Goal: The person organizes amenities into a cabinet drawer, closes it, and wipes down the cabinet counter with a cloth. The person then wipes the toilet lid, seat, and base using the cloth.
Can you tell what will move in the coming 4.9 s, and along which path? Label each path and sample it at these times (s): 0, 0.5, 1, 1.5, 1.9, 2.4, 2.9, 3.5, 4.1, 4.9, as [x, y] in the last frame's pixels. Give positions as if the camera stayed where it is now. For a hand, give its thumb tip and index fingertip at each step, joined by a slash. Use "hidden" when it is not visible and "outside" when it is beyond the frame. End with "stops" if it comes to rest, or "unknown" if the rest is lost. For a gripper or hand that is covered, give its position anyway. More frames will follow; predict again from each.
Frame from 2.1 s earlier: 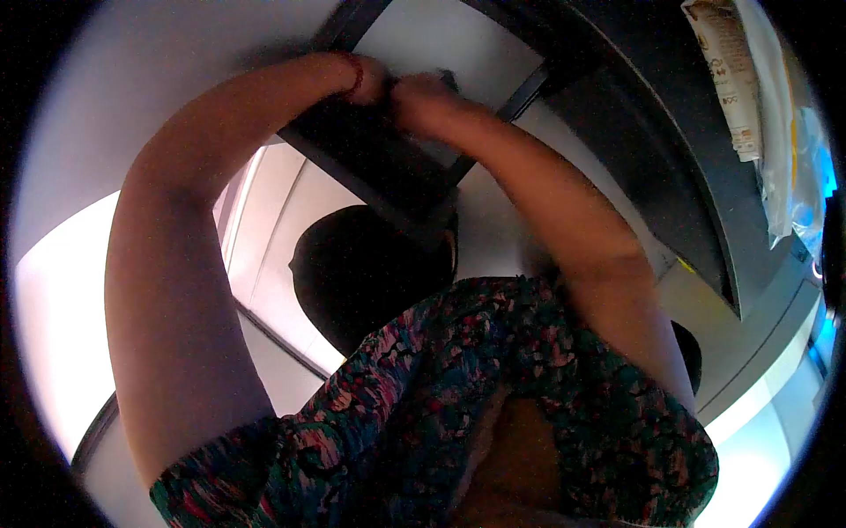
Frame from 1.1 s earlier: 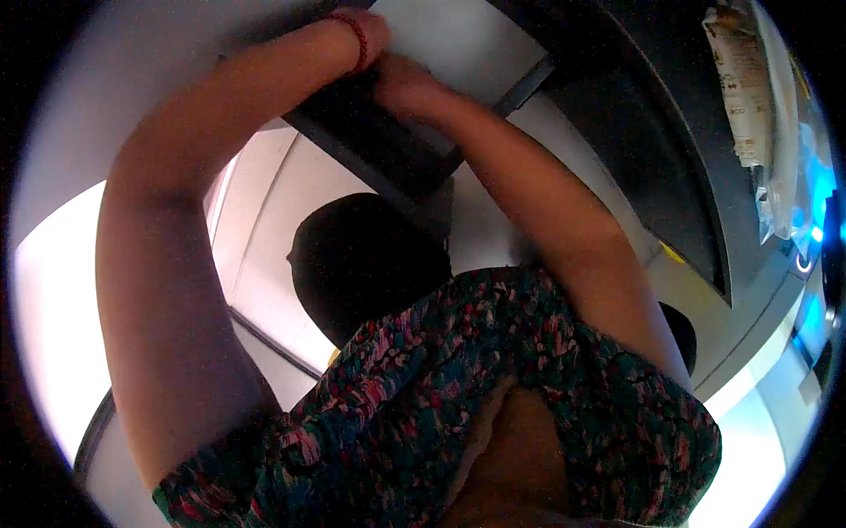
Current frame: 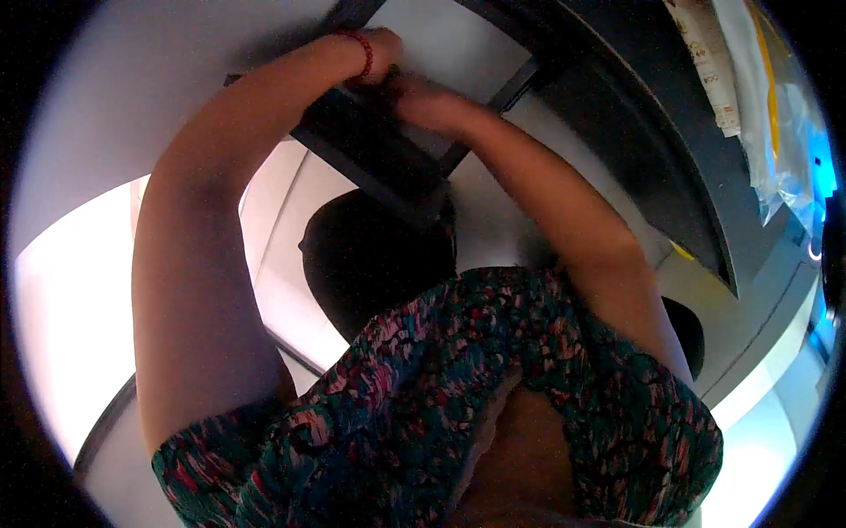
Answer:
dark gray-brown cloth: [381, 92] [386, 111] [399, 124] [475, 45] [453, 97] [391, 88] outside [395, 105] [443, 103] [430, 107]
left hand: [368, 83]/[384, 72] [364, 92]/[369, 85] [398, 111]/[408, 110] [472, 53]/[489, 42] [452, 82]/[463, 71] [399, 58]/[399, 57] [409, 9]/outside [369, 88]/[379, 83] [459, 83]/[464, 74] [428, 97]/[440, 85]
right hand: [394, 105]/[385, 101] [406, 115]/[410, 111] [434, 147]/[442, 145] [487, 56]/[488, 50] [476, 92]/[479, 84] [392, 101]/[394, 100] [438, 31]/outside [412, 112]/[406, 108] [466, 105]/[466, 96] [462, 96]/[465, 93]

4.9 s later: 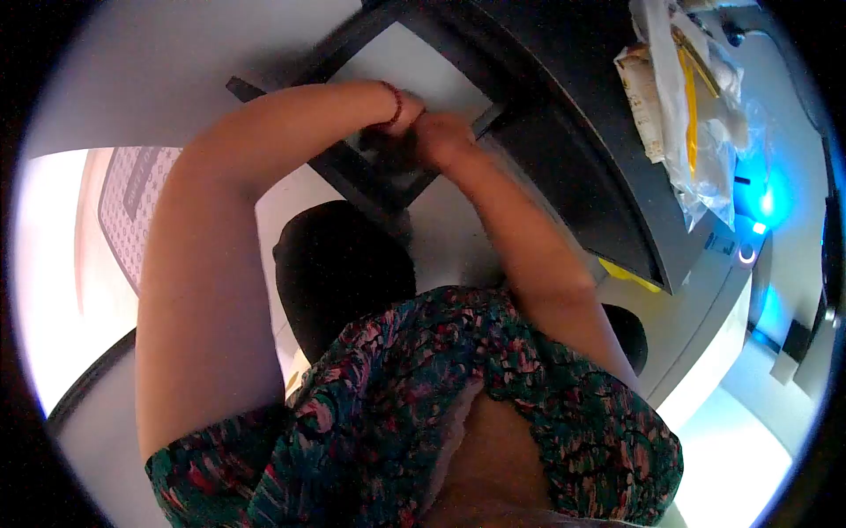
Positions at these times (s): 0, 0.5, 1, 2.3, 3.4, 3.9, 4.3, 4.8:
dark gray-brown cloth: [391, 145] [387, 150] [380, 146] [380, 114] [320, 70] outside [430, 11] [528, 97]
left hand: [391, 136]/[401, 126] [387, 148]/[393, 135] [374, 133]/[385, 119] [370, 89]/[368, 83] [293, 100]/[301, 92] outside [418, 5]/outside [514, 87]/[515, 68]
right hand: [423, 137]/[425, 134] [404, 153]/[397, 151] [404, 152]/[398, 133] [364, 90]/[364, 73] [329, 95]/[311, 82] [408, 34]/[397, 2] [453, 73]/[448, 39] [483, 144]/[508, 105]

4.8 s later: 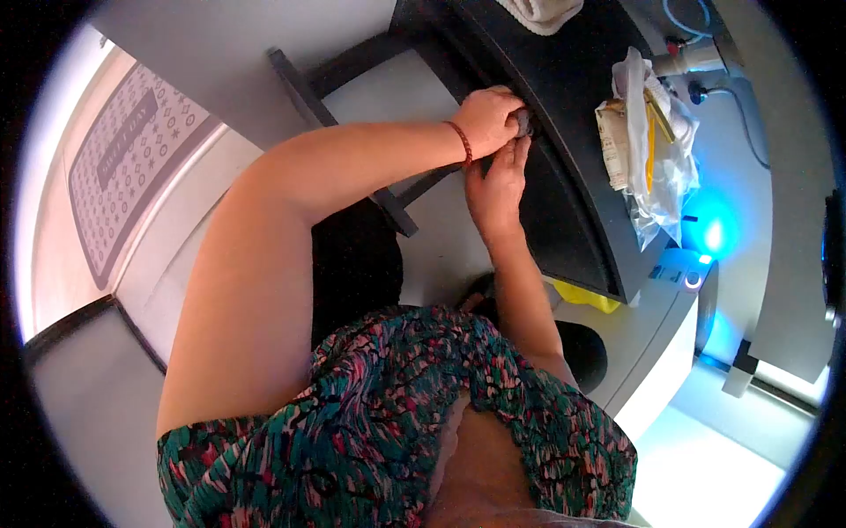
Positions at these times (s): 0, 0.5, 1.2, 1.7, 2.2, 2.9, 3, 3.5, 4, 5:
dark gray-brown cloth: [522, 121] [519, 145] [430, 6] outside [486, 25] [423, 117] [421, 122] [376, 158] [359, 135] [441, 91]
left hand: [513, 112]/[517, 97] [524, 130]/[532, 118] [429, 2]/outside outside [479, 37]/[493, 19] [421, 99]/[413, 96] [418, 105]/[421, 99] [364, 140]/[367, 131] [355, 120]/[365, 111] [416, 81]/[436, 68]
right hand: [479, 153]/[506, 124] [464, 165]/[499, 137] [415, 53]/[426, 8] [409, 41]/[426, 1] [447, 87]/[448, 66] [446, 136]/[444, 110] [449, 134]/[444, 112] [403, 164]/[397, 158] [365, 147]/[357, 130] [421, 113]/[440, 79]

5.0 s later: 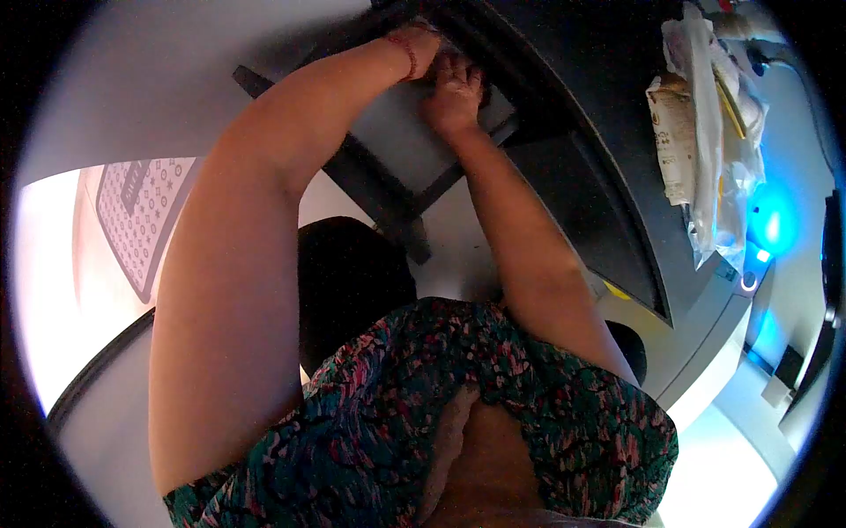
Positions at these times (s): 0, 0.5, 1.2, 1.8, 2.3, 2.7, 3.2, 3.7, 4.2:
dark gray-brown cloth: [447, 63] [390, 131] [365, 154] [361, 150] [379, 161] [404, 145] [420, 93] [450, 82] [414, 180]
left hand: [413, 57]/[437, 35] [374, 118]/[383, 103] [362, 125]/[369, 120] [354, 121]/[357, 120] [375, 140]/[375, 137] [424, 124]/[424, 128] [437, 70]/[438, 66] [442, 72]/[445, 60] [405, 174]/[411, 166]
right hand: [428, 93]/[442, 50] [414, 130]/[408, 118] [383, 151]/[375, 142] [376, 147]/[364, 137] [389, 145]/[380, 146] [409, 121]/[416, 110] [433, 91]/[429, 72] [440, 119]/[440, 96] [444, 147]/[437, 143]

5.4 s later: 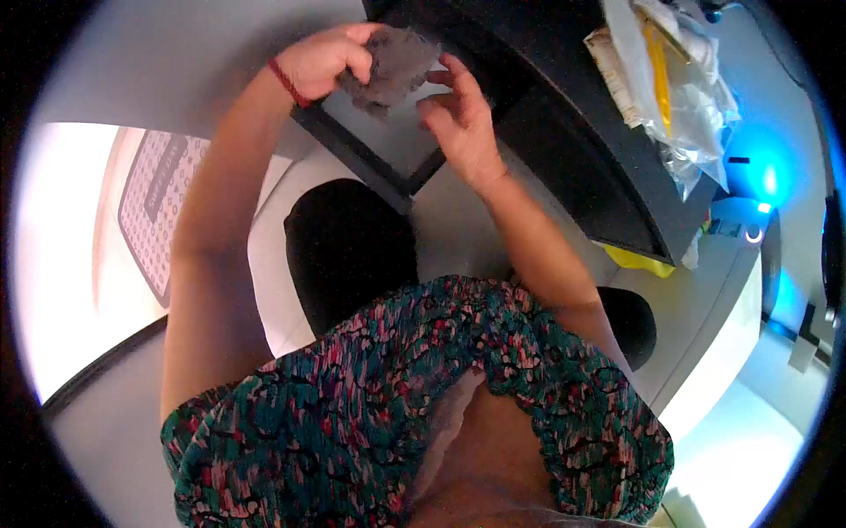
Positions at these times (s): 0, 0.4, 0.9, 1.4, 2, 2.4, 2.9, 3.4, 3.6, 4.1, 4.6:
dark gray-brown cloth: [394, 66] [455, 54] [569, 6] stops
clear zip bag with white contents: [656, 79] [656, 79] [656, 79] [656, 79] [651, 73] [646, 70] [621, 68] [620, 69] [617, 61] [547, 38] [357, 102]
yellow comb: [658, 79] [658, 79] [658, 79] [658, 79] [658, 79] [658, 79] [624, 77] [655, 88] [711, 111] [685, 118] [476, 102]
small gold packet: [671, 42] [671, 42] [671, 42] [671, 42] [657, 39] [698, 75] [647, 71] [659, 96] [711, 120] [689, 124] [491, 106]
left hand: [362, 71]/[408, 49] [442, 48]/[475, 25] [566, 15]/outside [596, 4]/outside [648, 79]/[645, 61] [629, 73]/[634, 48] [598, 68]/[605, 42] [592, 73]/[601, 44] [580, 58]/[584, 31] [465, 17]/outside [269, 91]/[288, 70]
right hand: [428, 106]/[437, 63] [447, 96]/[498, 28] [550, 59]/[575, 28] [713, 96]/[718, 79] [666, 55]/[672, 52] [686, 66]/[687, 68] [640, 75]/[647, 73] [651, 73]/[651, 83] [715, 94]/[698, 93] [684, 106]/[675, 92] [465, 105]/[476, 92]

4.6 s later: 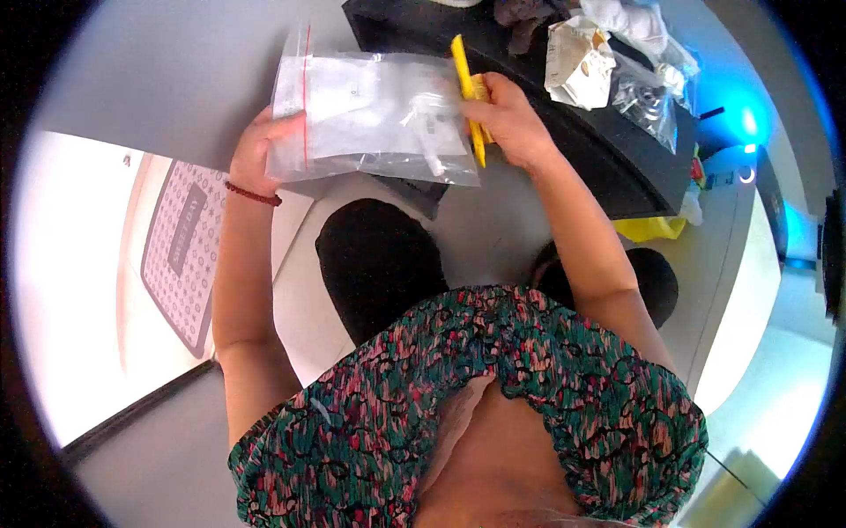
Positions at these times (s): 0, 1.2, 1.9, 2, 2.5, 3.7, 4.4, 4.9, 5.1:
clear zip bag with white contents: [373, 116] [398, 115] [408, 109] [407, 110] [382, 135] stops
yellow comb: [468, 100] [440, 100] [420, 122] [411, 128] [416, 129] hidden hidden [412, 147] [412, 147]
small gold packet: [481, 103] hidden hidden [409, 121] [404, 134] hidden hidden [399, 139] [399, 139]
crumpled white and gold pouch: [579, 62] [579, 62] [579, 62] [579, 62] [579, 62] [570, 58] [407, 110] [411, 97] [413, 89]
left hand: [299, 111]/[311, 96] [363, 104]/[351, 88] [370, 101]/[377, 85] [369, 100]/[374, 85] [401, 96]/[406, 91] [563, 62]/[567, 37] [400, 94]/[402, 88] [398, 93]/[404, 93] [394, 89]/[387, 81]
right hand: [460, 104]/[468, 95] [437, 102]/[442, 101] [409, 121]/[424, 109] [400, 127]/[413, 115] [418, 131]/[420, 126] [613, 71]/[639, 59] [430, 120]/[431, 105] [433, 129]/[443, 104] [418, 130]/[424, 88]

